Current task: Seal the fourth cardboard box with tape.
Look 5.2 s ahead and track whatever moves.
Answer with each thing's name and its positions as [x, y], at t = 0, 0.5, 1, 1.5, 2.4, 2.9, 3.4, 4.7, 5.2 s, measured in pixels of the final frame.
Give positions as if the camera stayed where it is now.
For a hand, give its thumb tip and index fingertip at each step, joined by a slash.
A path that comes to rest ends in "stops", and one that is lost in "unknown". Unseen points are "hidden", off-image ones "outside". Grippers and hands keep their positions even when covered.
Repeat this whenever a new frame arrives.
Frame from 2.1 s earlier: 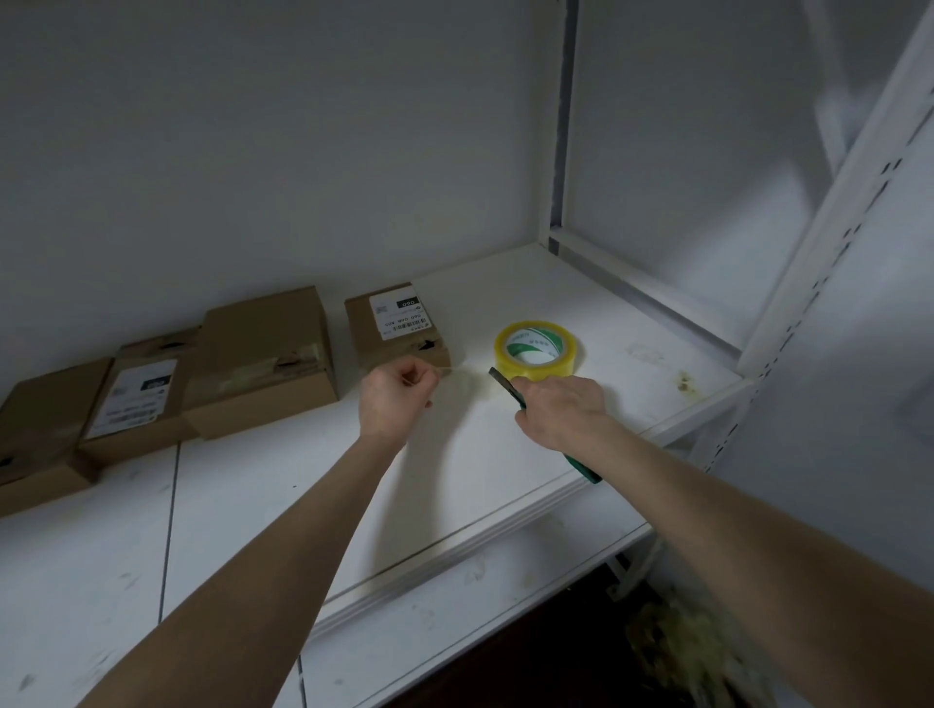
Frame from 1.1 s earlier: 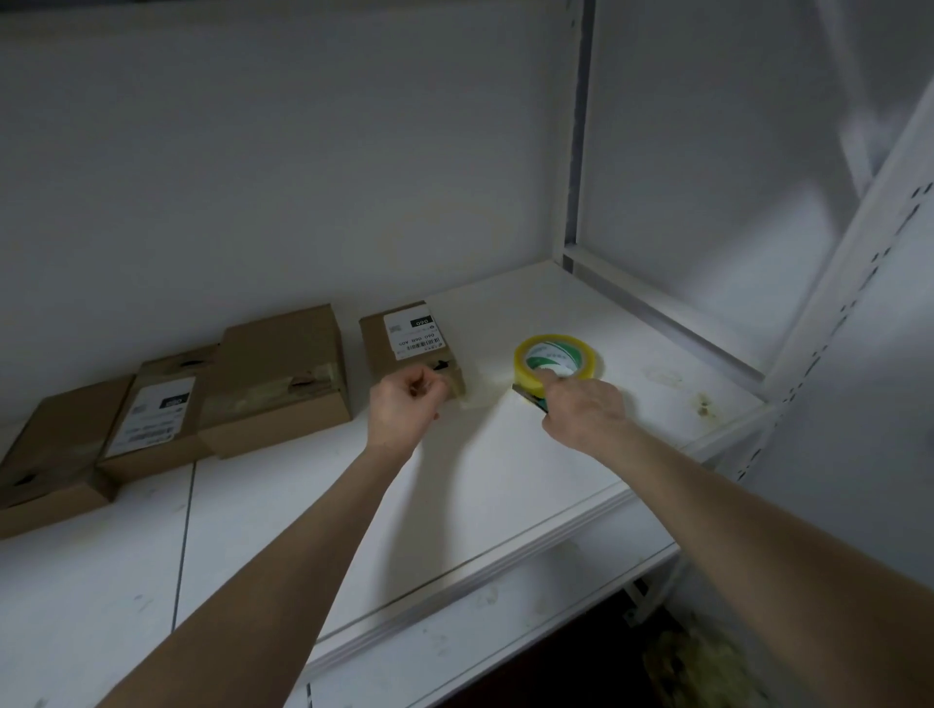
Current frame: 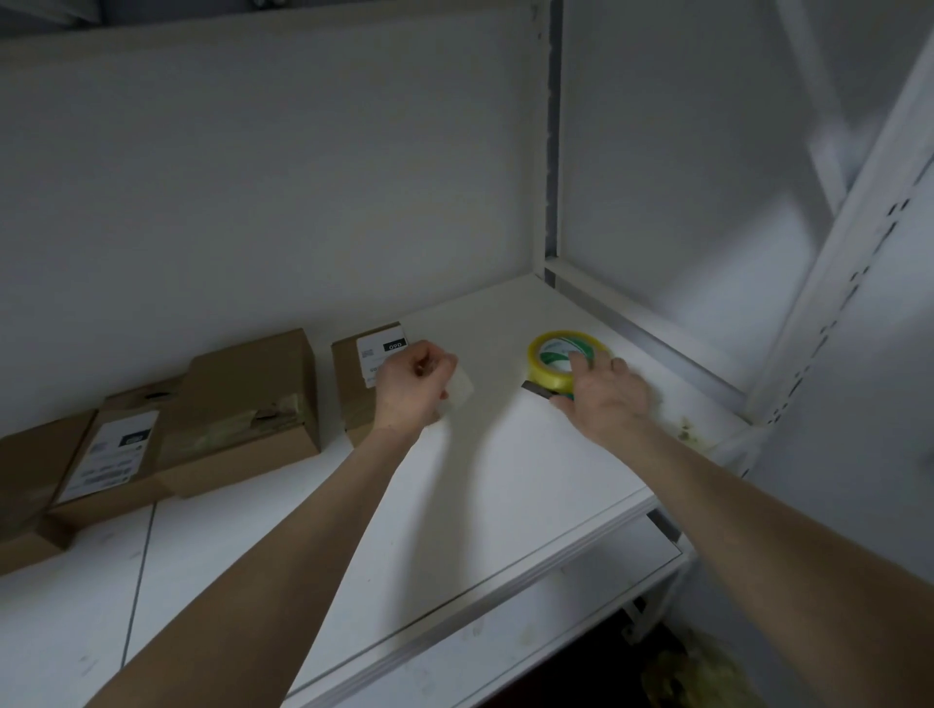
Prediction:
small cardboard box with white label: [368, 374] [368, 374] [368, 374] [368, 374] [368, 374] [368, 374] [368, 374] [396, 394] [405, 391]
green utility knife: [591, 413] [610, 419] stops
cut strip of clear tape: [458, 385] [419, 355] [392, 356] [385, 388] [417, 409] [420, 413] [419, 414] hidden hidden
left hand: [447, 358]/[447, 371] [414, 301]/[420, 311] [349, 344]/[355, 357] [351, 397]/[340, 415] [377, 403]/[367, 425] [386, 413]/[375, 426] [380, 408]/[348, 400] [376, 427]/[373, 422] [368, 404]/[362, 405]
right hand: [556, 390]/[578, 350] [452, 333]/[435, 393] [425, 360]/[430, 352] [422, 374]/[424, 371] [449, 390]/[460, 400] [455, 396]/[470, 399] [463, 394]/[487, 382] [427, 419]/[422, 408] [447, 406]/[453, 415]

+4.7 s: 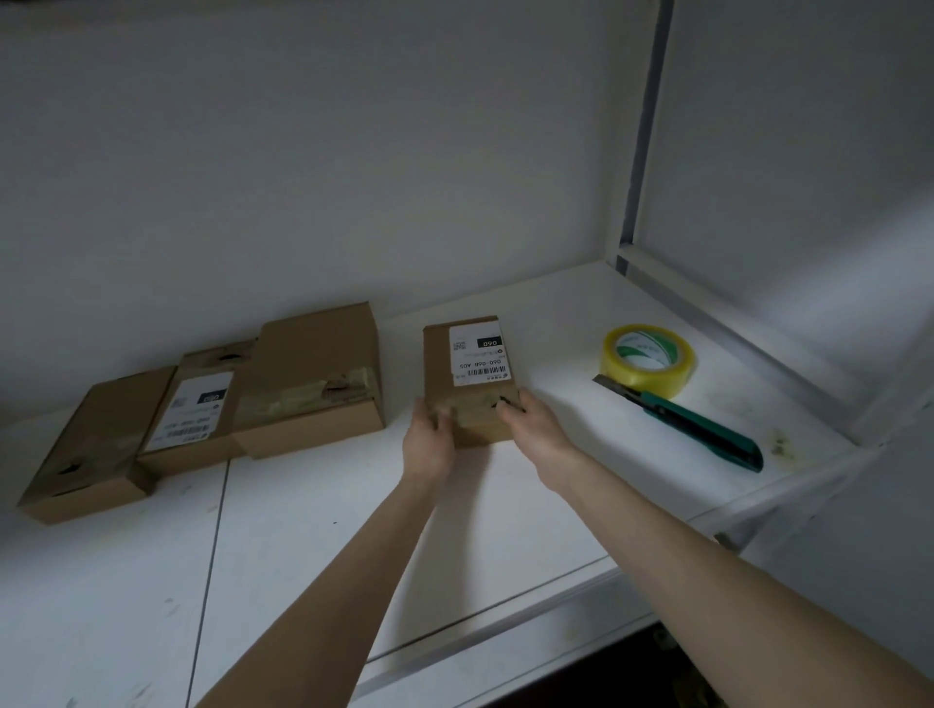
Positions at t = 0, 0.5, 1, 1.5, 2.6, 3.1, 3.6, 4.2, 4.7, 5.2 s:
green utility knife: [683, 420] [683, 420] [683, 420] [683, 420] [683, 420] [683, 420] [687, 415] [707, 423] [688, 436] [688, 436]
left hand: [444, 409]/[440, 403] [439, 385]/[432, 385] [418, 413]/[423, 391] [480, 445]/[466, 384] [486, 437]/[470, 382] [504, 439]/[510, 385] [547, 403]/[543, 360] [617, 375]/[638, 353] [602, 392]/[582, 363] [587, 348]/[587, 348]
right hand: [496, 405]/[490, 393] [517, 393]/[521, 403] [521, 405]/[500, 393] [507, 450]/[506, 369] [501, 432]/[509, 377] [606, 392]/[627, 362] [691, 421]/[683, 397] [702, 420]/[679, 404] [644, 385]/[652, 341] [631, 364]/[618, 336]

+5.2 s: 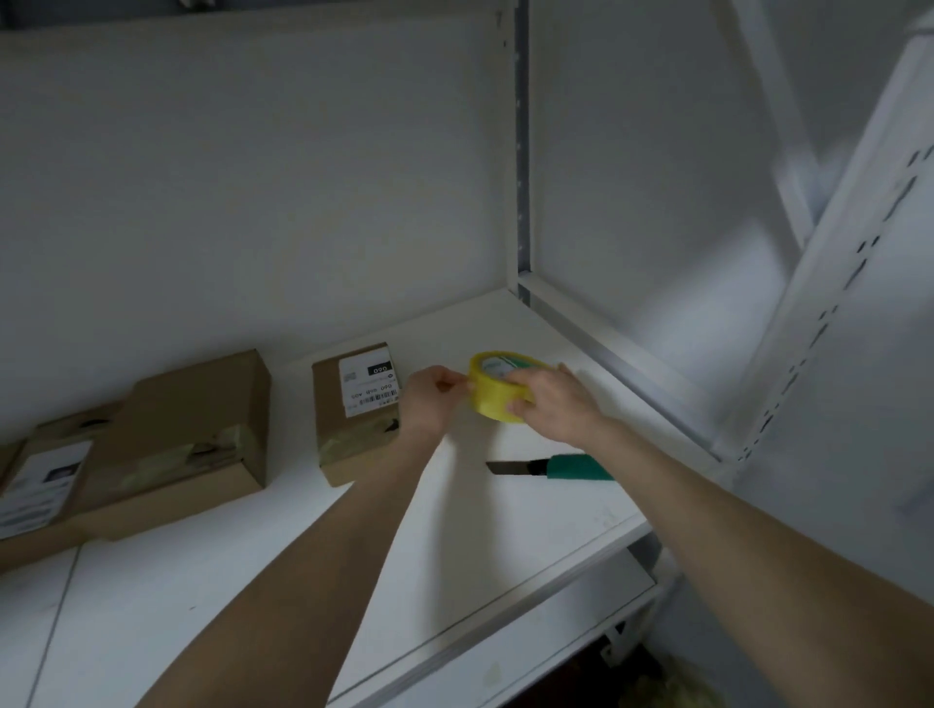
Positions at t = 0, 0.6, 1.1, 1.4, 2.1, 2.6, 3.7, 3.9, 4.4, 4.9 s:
small cardboard box with white label: [360, 410] [360, 410] [360, 410] [360, 410] [360, 410] [360, 410] [371, 407] [372, 397] [319, 349] [301, 338]
yellow roll of packing tape: [509, 385] [426, 383] [436, 388] [425, 407] [483, 391] [482, 400] [478, 404] [485, 408] [445, 389] [430, 391]
left hand: [466, 386]/[466, 385] [353, 353]/[358, 366] [320, 356]/[331, 363] [313, 350]/[312, 367] [242, 406]/[248, 425] [272, 439]/[275, 450] [350, 398]/[345, 428] [361, 393]/[355, 417] [273, 350]/[302, 363] [239, 353]/[285, 352]
right hand: [508, 399]/[498, 370] [409, 371]/[423, 371] [383, 363]/[432, 377] [381, 347]/[406, 373] [409, 363]/[433, 365] [412, 401]/[450, 373] [420, 407]/[439, 382] [418, 402]/[452, 389] [389, 328]/[417, 348] [370, 331]/[411, 360]

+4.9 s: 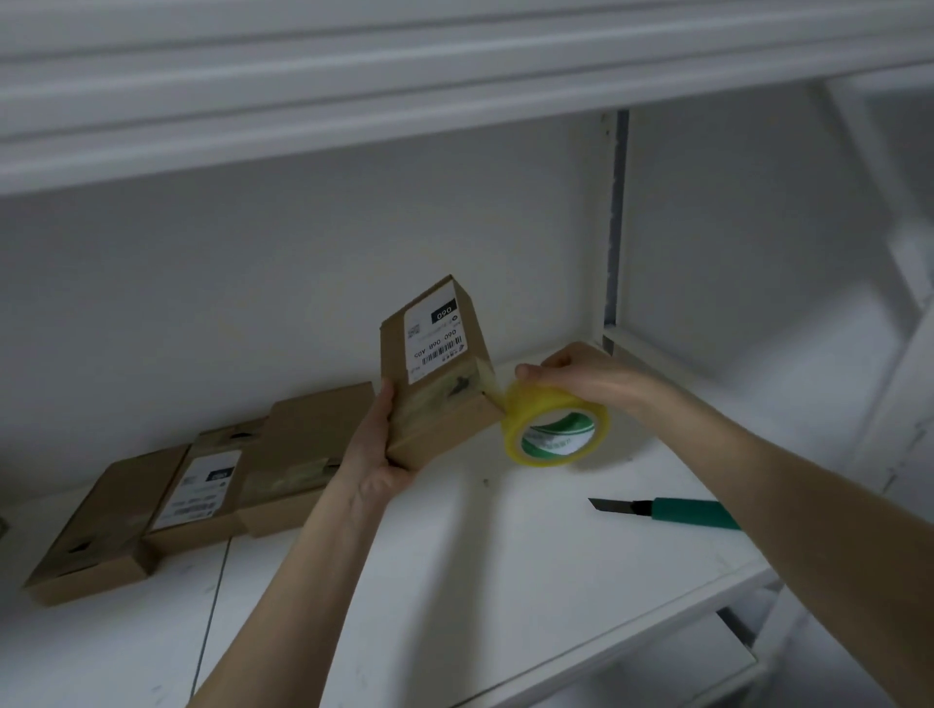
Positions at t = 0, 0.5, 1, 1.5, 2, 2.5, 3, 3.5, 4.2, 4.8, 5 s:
small cardboard box with white label: [439, 371] [468, 414] [463, 450] [455, 433] [439, 385] [430, 386] [431, 390] [427, 403] [465, 384] [475, 449] [481, 447]
yellow roll of packing tape: [555, 423] [545, 439] [524, 491] [512, 452] [529, 408] [561, 413] [561, 441] [542, 444] [546, 467] [531, 497] [523, 510]
left hand: [399, 379]/[430, 381] [438, 416]/[472, 431] [489, 431]/[452, 432] [459, 416]/[449, 426] [426, 382]/[428, 386] [408, 389]/[415, 390] [399, 400]/[419, 401] [412, 401]/[428, 417] [431, 395]/[473, 407] [491, 428]/[471, 439] [490, 437]/[452, 427]
right hand: [509, 367]/[536, 395] [480, 381]/[524, 407] [467, 448]/[501, 463] [490, 427]/[504, 440] [488, 361]/[536, 368] [500, 372]/[551, 376] [495, 393]/[547, 414] [485, 394]/[521, 421] [508, 404]/[543, 428] [466, 456]/[508, 455] [468, 457]/[508, 470]

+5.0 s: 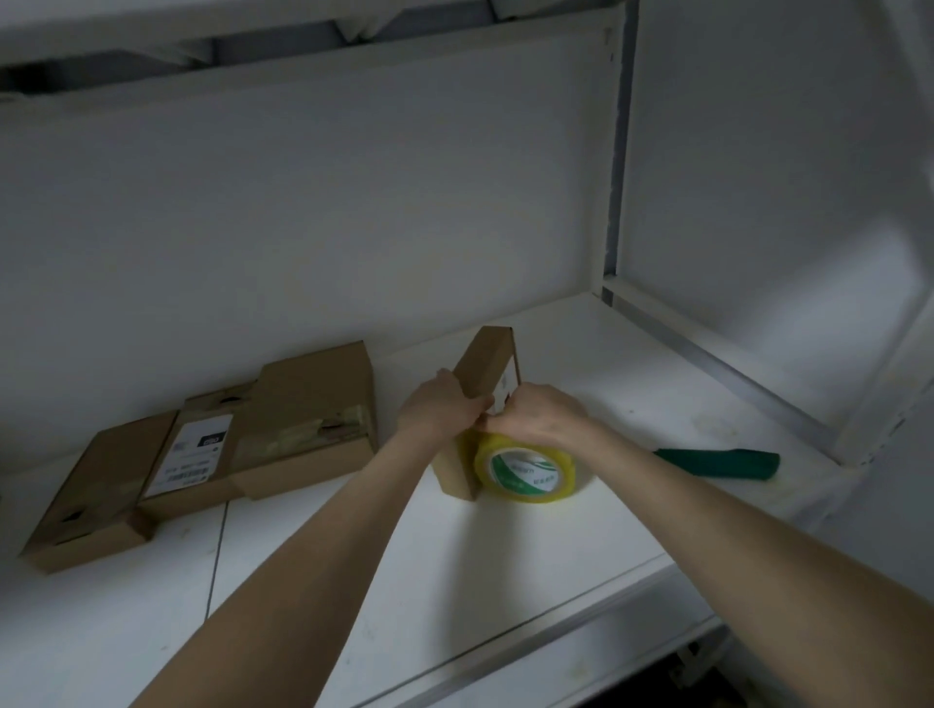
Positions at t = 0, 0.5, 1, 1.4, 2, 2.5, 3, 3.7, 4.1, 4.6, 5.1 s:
small cardboard box with white label: [480, 404] [454, 349] [456, 336] [457, 336] [460, 363] [444, 352] [441, 332] [474, 380] [477, 399] [465, 344] [463, 344]
yellow roll of packing tape: [525, 466] [535, 374] [589, 388] [595, 404] [576, 411] [573, 385] [569, 399] [546, 424] [537, 437] [568, 375] [594, 386]
left hand: [490, 394]/[450, 385] [441, 334]/[442, 354] [428, 327]/[439, 343] [425, 328]/[440, 343] [444, 367]/[439, 374] [438, 361]/[436, 370] [426, 347]/[441, 348] [455, 349]/[486, 384] [494, 387]/[477, 397] [445, 343]/[448, 355] [429, 343]/[438, 355]
right hand: [468, 414]/[508, 427] [494, 339]/[515, 354] [519, 351]/[577, 362] [515, 367]/[569, 382] [502, 381]/[555, 386] [534, 331]/[558, 352] [518, 343]/[557, 371] [476, 376]/[525, 395] [483, 409]/[516, 416] [505, 331]/[561, 338] [518, 345]/[572, 356]

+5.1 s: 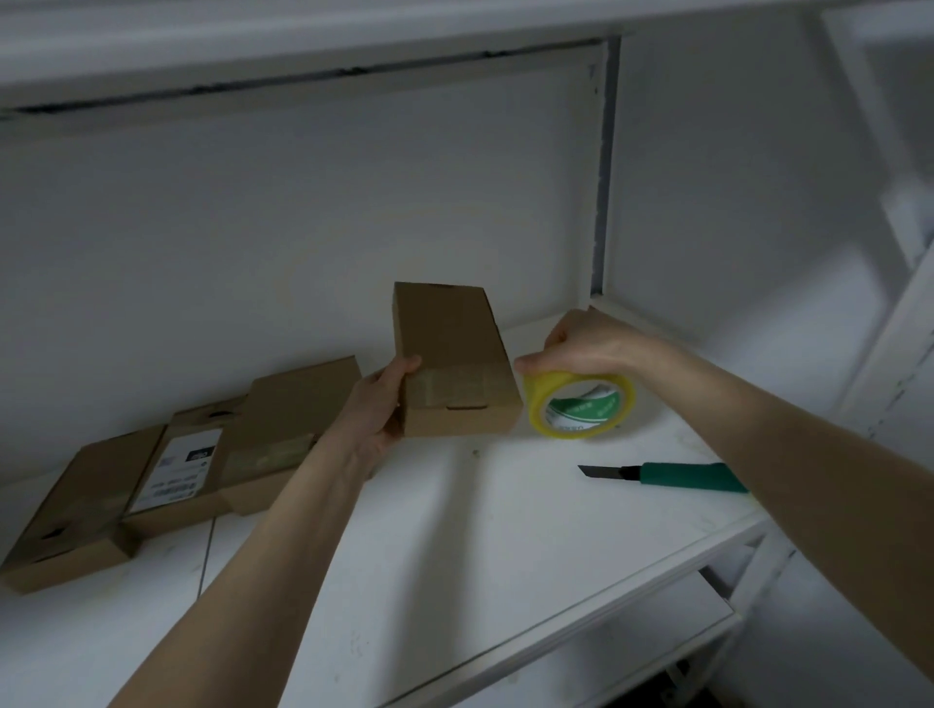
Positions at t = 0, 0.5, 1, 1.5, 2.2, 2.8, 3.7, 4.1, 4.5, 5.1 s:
small cardboard box with white label: [454, 359] [447, 417] [451, 426] [454, 418] [454, 418] [454, 418] [454, 418] [452, 408] [451, 406] [459, 408]
yellow roll of packing tape: [581, 400] [555, 433] [558, 437] [565, 428] [584, 424] [579, 416] [573, 424] [578, 434] [573, 444] [562, 457]
green utility knife: [671, 474] [671, 474] [671, 474] [671, 474] [671, 474] [688, 479] [514, 418] [487, 416] [477, 412] [492, 483]
left hand: [421, 358]/[430, 370] [413, 416]/[434, 424] [531, 463]/[491, 416] [525, 451]/[501, 406] [509, 450]/[501, 406] [517, 463]/[497, 403] [502, 432]/[490, 421] [496, 444]/[480, 437] [489, 443]/[475, 432] [480, 465]/[494, 460]
right hand: [507, 360]/[559, 371] [482, 415]/[528, 403] [491, 416]/[525, 413] [506, 406]/[535, 405] [531, 405]/[552, 403] [649, 479]/[648, 458] [523, 372]/[537, 363] [531, 418]/[544, 412] [525, 425]/[536, 417] [525, 422]/[534, 415]

